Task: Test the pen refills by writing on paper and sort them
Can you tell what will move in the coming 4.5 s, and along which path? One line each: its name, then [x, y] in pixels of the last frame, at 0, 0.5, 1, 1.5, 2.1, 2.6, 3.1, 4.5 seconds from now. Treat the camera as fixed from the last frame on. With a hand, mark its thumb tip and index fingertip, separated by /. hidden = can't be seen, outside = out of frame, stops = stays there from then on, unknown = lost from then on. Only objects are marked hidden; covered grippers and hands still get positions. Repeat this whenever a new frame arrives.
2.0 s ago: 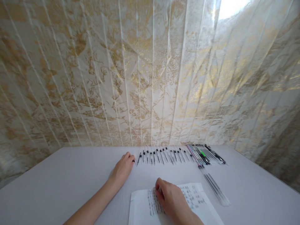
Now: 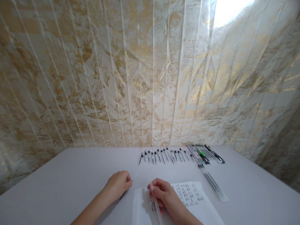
clear pen barrel: [157, 206] [150, 210] [150, 208] [158, 192] [156, 186] [158, 187] [156, 188] [159, 203]
black ink refill: [126, 190] [136, 172] [140, 176] [158, 194] hidden hidden hidden [160, 204]
left hand: [133, 181]/[130, 185] [137, 161]/[133, 170] [141, 165]/[139, 172] [141, 182]/[145, 173] [148, 173]/[149, 177] [149, 175]/[149, 178] [150, 174]/[143, 181] [148, 174]/[147, 180]
right hand: [150, 185]/[150, 190] [141, 200]/[144, 201] [143, 196]/[145, 198] [158, 173]/[154, 179] [151, 183]/[151, 184] [154, 187]/[151, 185] [153, 187]/[151, 188] [150, 184]/[147, 192]

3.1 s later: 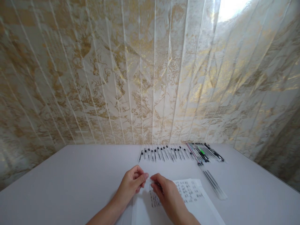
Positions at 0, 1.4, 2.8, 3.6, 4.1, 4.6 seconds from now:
clear pen barrel: [156, 185] [159, 200] [156, 199] [149, 196] [156, 179] [161, 180]
black ink refill: hidden [160, 202] [158, 203] [150, 199] [155, 181] [160, 180]
black pen end plug: hidden hidden hidden [143, 173] [165, 161] [171, 176]
left hand: [150, 172]/[143, 178] [148, 171]/[147, 177] [147, 172]/[150, 176] [144, 168]/[146, 175] [144, 171]/[145, 177] [142, 186]/[145, 188]
right hand: [153, 184]/[151, 185] [150, 182]/[147, 189] [149, 182]/[146, 188] [148, 184]/[143, 196] [151, 184]/[147, 189] [153, 184]/[153, 186]

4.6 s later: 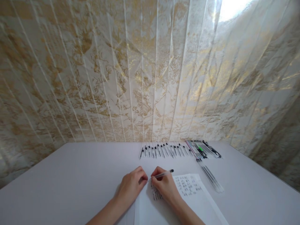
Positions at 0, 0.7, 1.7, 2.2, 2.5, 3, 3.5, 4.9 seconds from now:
clear pen barrel: [162, 174] [160, 176] [164, 173] [156, 182] [153, 182] [150, 183] [166, 159] [215, 177]
black ink refill: [161, 175] [159, 177] [163, 174] [155, 181] [152, 182] [149, 182] [165, 161] hidden
black pen end plug: [172, 171] [169, 172] [176, 171] [171, 187] [164, 188] [159, 187] [169, 144] hidden
left hand: [144, 180]/[146, 183] [143, 180]/[146, 182] [145, 169]/[147, 177] [137, 160]/[149, 167] [139, 161]/[151, 170] [140, 162]/[151, 175] [141, 164]/[149, 169] [141, 157]/[143, 153]
right hand: [155, 179]/[154, 181] [153, 179]/[153, 183] [153, 174]/[154, 178] [148, 181]/[148, 182] [147, 182]/[146, 183] [143, 182]/[142, 184] [164, 163]/[164, 167] [207, 164]/[211, 167]

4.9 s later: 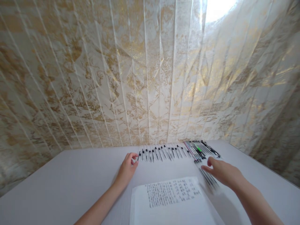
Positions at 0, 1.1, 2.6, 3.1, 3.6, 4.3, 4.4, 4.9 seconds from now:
clear pen barrel: [136, 157] hidden [169, 174] [147, 188] [148, 193] [158, 172] [160, 170] [154, 169]
black ink refill: [138, 157] hidden [142, 182] [133, 160] [140, 166] [158, 176] [161, 174] [157, 171]
black pen end plug: [140, 154] [134, 160] [139, 192] [139, 192] [139, 192] [139, 192] [140, 193] [140, 159]
left hand: [137, 162]/[139, 158] [133, 163]/[136, 162] [142, 180]/[142, 181] [133, 152]/[132, 150] [139, 156]/[140, 155] [136, 194]/[144, 195] [137, 195]/[144, 196] [139, 158]/[143, 157]
right hand: [204, 166]/[209, 170] [185, 177]/[185, 176] [163, 153]/[164, 157] [142, 183]/[136, 178] [141, 178]/[142, 167] [155, 154]/[155, 155] [154, 155]/[154, 156] [148, 165]/[149, 163]

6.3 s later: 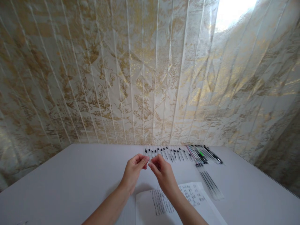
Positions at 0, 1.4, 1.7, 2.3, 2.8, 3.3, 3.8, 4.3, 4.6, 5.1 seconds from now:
clear pen barrel: [157, 167] [157, 167] [157, 168] [156, 169] [157, 172] [157, 176] [155, 181] [145, 178] [166, 186] [164, 189]
black ink refill: hidden hidden hidden hidden hidden [158, 178] [156, 183] [144, 181] [165, 186] [162, 190]
black pen end plug: hidden [150, 159] [150, 160] [149, 160] [149, 159] [149, 159] [148, 160] [153, 155] [180, 185] [173, 186]
left hand: [150, 157]/[148, 163] [150, 158]/[152, 155] [150, 158]/[149, 160] [150, 158]/[151, 159] [149, 157]/[152, 157] [148, 156]/[151, 159] [149, 157]/[151, 161] [147, 156]/[150, 159] [141, 197]/[146, 197] [140, 203]/[145, 200]
right hand: [151, 163]/[154, 166] [153, 162]/[152, 170] [151, 163]/[152, 170] [151, 161]/[151, 170] [150, 160]/[150, 168] [150, 159]/[148, 168] [150, 160]/[145, 168] [147, 168]/[144, 178] [156, 188]/[156, 188] [154, 193]/[155, 195]

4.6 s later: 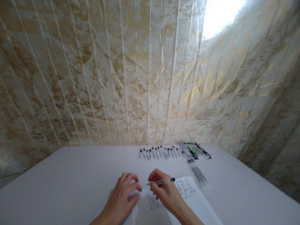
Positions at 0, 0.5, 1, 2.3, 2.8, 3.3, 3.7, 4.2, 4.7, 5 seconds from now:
clear pen barrel: [160, 182] [157, 186] [156, 185] [161, 173] [161, 171] [159, 173] [204, 171] [207, 176] stops
black ink refill: [159, 182] [156, 186] [155, 186] [160, 173] [159, 171] [157, 174] [183, 175] [206, 176] stops
black pen end plug: [173, 179] [166, 181] [165, 181] [174, 172] [173, 166] [171, 166] [179, 164] [188, 161] [195, 159] [195, 159]
left hand: [136, 195]/[141, 195] [135, 201]/[141, 197] [134, 202]/[141, 197] [139, 178]/[141, 180] [143, 176]/[143, 180] [147, 180]/[146, 186] [156, 217]/[155, 183] [156, 216]/[157, 184] [138, 151]/[141, 149] [142, 152]/[142, 150]
right hand: [151, 185]/[150, 185] [149, 190]/[150, 192] [148, 191]/[149, 193] [153, 172]/[154, 175] [154, 170]/[154, 174] [153, 173]/[151, 178] [189, 165]/[194, 173] [204, 168]/[206, 175] [165, 174]/[163, 176] [155, 191]/[151, 193]

